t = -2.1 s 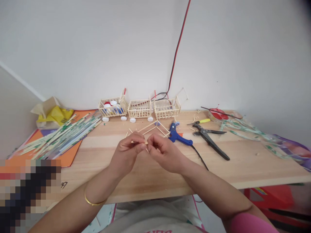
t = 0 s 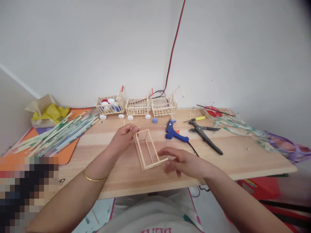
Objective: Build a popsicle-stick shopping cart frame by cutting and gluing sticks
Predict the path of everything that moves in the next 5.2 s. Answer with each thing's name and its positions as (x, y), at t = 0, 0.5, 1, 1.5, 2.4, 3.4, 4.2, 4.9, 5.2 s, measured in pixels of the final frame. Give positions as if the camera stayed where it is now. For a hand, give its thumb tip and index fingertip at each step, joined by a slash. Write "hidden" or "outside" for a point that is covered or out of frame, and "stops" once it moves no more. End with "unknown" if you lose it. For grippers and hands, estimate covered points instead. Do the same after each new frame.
short wooden stick: (132, 128) (145, 132) (142, 132) (142, 132) (143, 132) (143, 132) (143, 132) (147, 133) (151, 140)
short wooden stick: hidden (135, 136) (124, 131) (127, 134) (127, 134) (127, 134) (127, 134) (138, 137) (146, 143)
left hand: (140, 128)/(139, 132) (147, 138)/(143, 130) (135, 131)/(134, 132) (139, 134)/(138, 134) (138, 135)/(138, 137) (139, 134)/(137, 137) (139, 135)/(137, 138) (145, 137)/(148, 134) (151, 143)/(154, 143)
right hand: (168, 163)/(161, 158) (151, 134)/(148, 134) (152, 131)/(150, 134) (151, 132)/(150, 135) (150, 132)/(151, 134) (150, 132)/(151, 134) (152, 135)/(152, 136) (159, 138)/(157, 139) (159, 143)/(157, 143)

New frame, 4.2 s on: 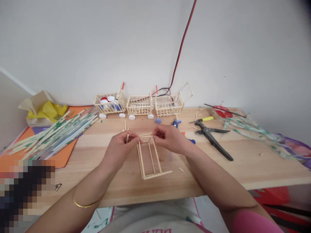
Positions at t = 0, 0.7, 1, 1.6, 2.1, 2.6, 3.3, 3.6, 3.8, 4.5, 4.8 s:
wooden stick cart frame: (150, 158) (150, 158) (150, 158) (149, 157) (148, 140) stops
black cutting pliers: (209, 135) (209, 135) (209, 135) (209, 135) (209, 135) (203, 144) (185, 169) (181, 167) (180, 167) (178, 168) (176, 168)
short wooden stick: (146, 135) (151, 139) (155, 148) (133, 130) (129, 134) (144, 149) (164, 167) (165, 168) (163, 166) (166, 166) (166, 165)
short wooden stick: (127, 138) (141, 143) (150, 151) (124, 132) (120, 137) (133, 151) (150, 168) (150, 167) (150, 166) (152, 163) (153, 163)
left hand: (141, 139)/(139, 141) (149, 144)/(152, 140) (156, 151)/(158, 151) (135, 132)/(136, 131) (133, 136)/(134, 134) (148, 153)/(147, 152) (171, 169)/(169, 167) (171, 171)/(168, 169) (169, 169)/(164, 169) (170, 170)/(170, 168) (170, 169)/(171, 168)
right hand: (156, 139)/(156, 140) (164, 144)/(162, 145) (164, 150)/(162, 151) (165, 178)/(164, 159) (171, 153)/(171, 140) unknown

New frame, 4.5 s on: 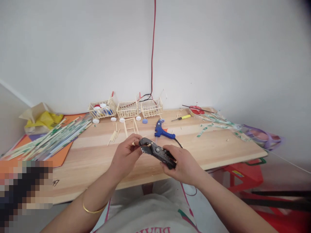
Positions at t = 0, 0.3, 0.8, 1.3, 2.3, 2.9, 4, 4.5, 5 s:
black cutting pliers: (157, 151) (157, 152) (160, 152) (162, 151) (163, 150) (174, 131) (167, 130) (165, 131) (159, 140)
short wooden stick: (144, 146) (144, 145) (147, 145) (148, 149) (150, 149) (153, 148) (160, 153) (157, 152) (154, 149)
short wooden stick: (134, 144) (134, 144) (140, 144) (142, 152) (145, 152) (147, 149) (158, 157) (156, 154) (153, 149)
left hand: (147, 148)/(147, 147) (147, 147)/(148, 147) (153, 147)/(153, 146) (152, 150)/(153, 150) (153, 150)/(155, 150) (154, 150)/(155, 150) (160, 154)/(159, 155) (161, 151)/(160, 152) (160, 147)/(158, 150)
right hand: (165, 163)/(161, 152) (161, 164)/(161, 156) (160, 165)/(166, 162) (164, 162)/(167, 158) (165, 158)/(171, 155) (168, 147)/(170, 147) (161, 145)/(163, 142) (158, 147)/(161, 144) (158, 155)/(159, 146)

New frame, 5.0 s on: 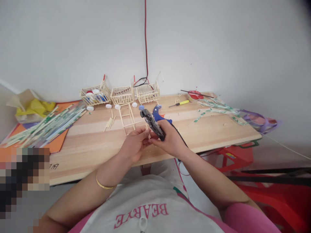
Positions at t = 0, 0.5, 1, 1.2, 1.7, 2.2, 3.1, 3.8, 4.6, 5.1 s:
black cutting pliers: (152, 123) (154, 124) (159, 123) (161, 130) (157, 136) (155, 136) (154, 135) (158, 133) (158, 133) (180, 113)
left hand: (154, 131)/(152, 134) (154, 132)/(153, 135) (153, 133)/(151, 136) (148, 134)/(149, 135) (142, 138)/(148, 131) (139, 137)/(145, 135) (142, 135)/(145, 136) (146, 135)/(150, 137) (148, 135)/(150, 138) (148, 133)/(150, 134)
right hand: (153, 139)/(154, 131) (152, 140)/(155, 133) (155, 142)/(157, 132) (162, 142)/(162, 132) (159, 147)/(161, 136) (156, 147)/(161, 138) (156, 143)/(163, 141) (161, 142)/(167, 139) (162, 141)/(169, 137) (177, 121)/(188, 122)

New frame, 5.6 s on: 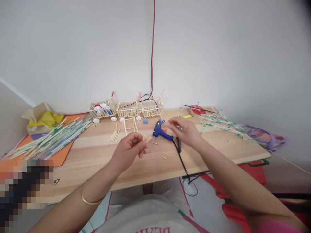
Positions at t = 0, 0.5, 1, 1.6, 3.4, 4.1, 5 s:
short wooden stick: (149, 139) (133, 127) (128, 120) stops
short wooden stick: (143, 139) (122, 120) (113, 122) hidden hidden hidden hidden
left hand: (147, 143)/(142, 143) (124, 124)/(126, 121) (120, 119)/(121, 122) (126, 120)/(125, 126) (126, 121)/(121, 127) stops
right hand: (171, 125)/(169, 124) (139, 126)/(137, 128) (132, 119)/(132, 120) (133, 120)/(131, 122) (131, 120)/(136, 123) (132, 117)/(135, 123) (132, 118)/(137, 124)

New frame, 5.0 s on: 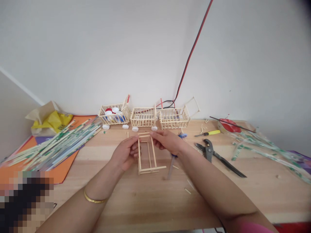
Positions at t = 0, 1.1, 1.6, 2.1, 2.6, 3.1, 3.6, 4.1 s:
black cutting pliers: (213, 153) (213, 153) (213, 153) (212, 157) (224, 155) (200, 209) (199, 211) (195, 207)
short wooden stick: (144, 135) (147, 139) (167, 191) (170, 191) (169, 188) (186, 213) (186, 212) (182, 204)
short wooden stick: hidden (118, 136) (156, 188) (162, 189) (159, 188) (175, 216) hidden hidden
left hand: (140, 136)/(137, 143) (121, 131)/(124, 130) (170, 193)/(167, 196) (175, 196)/(171, 192) (173, 194)/(171, 190) (194, 227)/(188, 216) (192, 224)/(188, 217) (186, 215)/(187, 210)
right hand: (150, 132)/(156, 140) (158, 136)/(152, 136) (177, 190)/(175, 185) (211, 170)/(222, 159) (223, 171)/(227, 160) outside/(207, 208) outside/(205, 210) outside/(201, 203)

